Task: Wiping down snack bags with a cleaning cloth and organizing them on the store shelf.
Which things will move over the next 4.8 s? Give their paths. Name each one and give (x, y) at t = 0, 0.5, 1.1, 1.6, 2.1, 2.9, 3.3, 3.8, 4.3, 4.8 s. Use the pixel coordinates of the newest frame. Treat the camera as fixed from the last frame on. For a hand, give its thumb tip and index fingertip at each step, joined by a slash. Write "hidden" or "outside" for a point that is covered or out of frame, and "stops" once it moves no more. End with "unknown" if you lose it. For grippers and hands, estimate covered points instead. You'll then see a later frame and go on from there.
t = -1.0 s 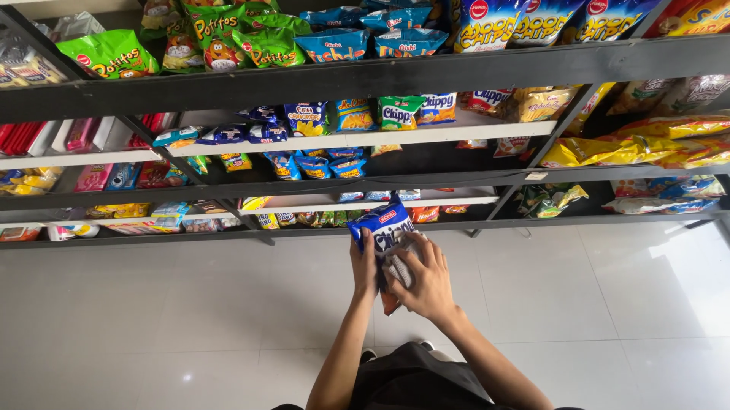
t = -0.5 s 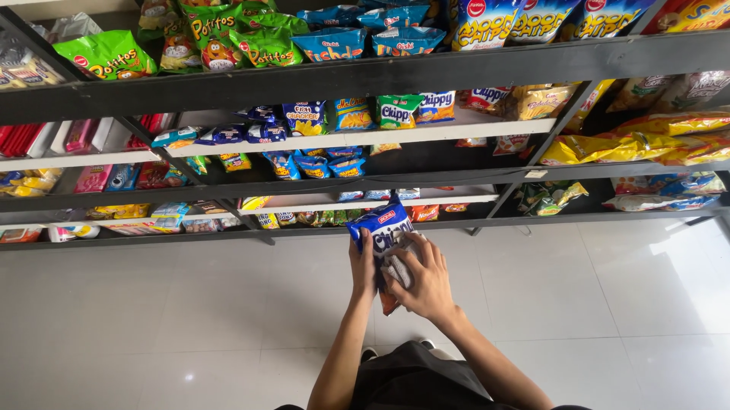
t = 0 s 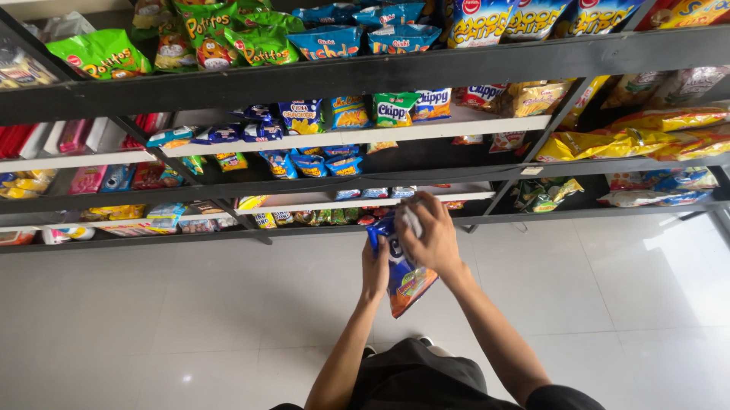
blue Chippy snack bag: (401, 260) (392, 259) (393, 258) (391, 246) (393, 246) (394, 244) (399, 242) (394, 247) (389, 239) (390, 243)
grey cleaning cloth: (412, 223) (408, 242) (409, 242) (405, 229) (404, 232) (406, 211) (400, 213) (393, 219) (396, 218) (403, 222)
left hand: (385, 235)/(395, 234) (376, 229)/(378, 227) (373, 233)/(380, 229) (372, 225)/(383, 224) (373, 220)/(385, 224) (374, 221)/(385, 220) (395, 228)/(388, 212) (398, 232)/(386, 215) (389, 231)/(381, 212) (391, 237)/(384, 219)
right hand: (397, 226)/(402, 210) (395, 244)/(403, 229) (394, 247)/(400, 231) (390, 231)/(395, 215) (386, 235)/(392, 217) (389, 215)/(395, 199) (386, 214)/(393, 189) (378, 231)/(382, 197) (379, 237)/(384, 198) (389, 242)/(391, 204)

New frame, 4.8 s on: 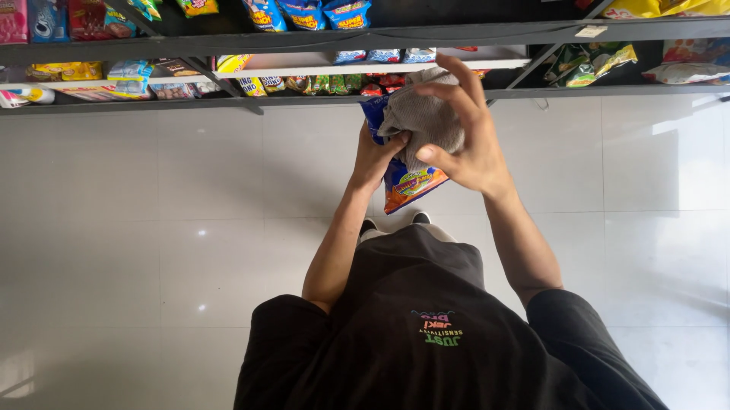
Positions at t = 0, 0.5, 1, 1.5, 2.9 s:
blue Chippy snack bag: (406, 146) (405, 140) (403, 136) (400, 112) (431, 131)
grey cleaning cloth: (424, 117) (432, 115) (429, 100) (394, 117) (432, 99)
left hand: (407, 138)/(399, 113) (410, 138)/(396, 107) (405, 129)/(397, 99) (362, 97)/(391, 93) (399, 107)/(415, 99)
right hand: (414, 160)/(417, 96) (523, 352)/(546, 222) (393, 148)/(410, 71) (376, 146)/(390, 84) (415, 116)/(428, 60)

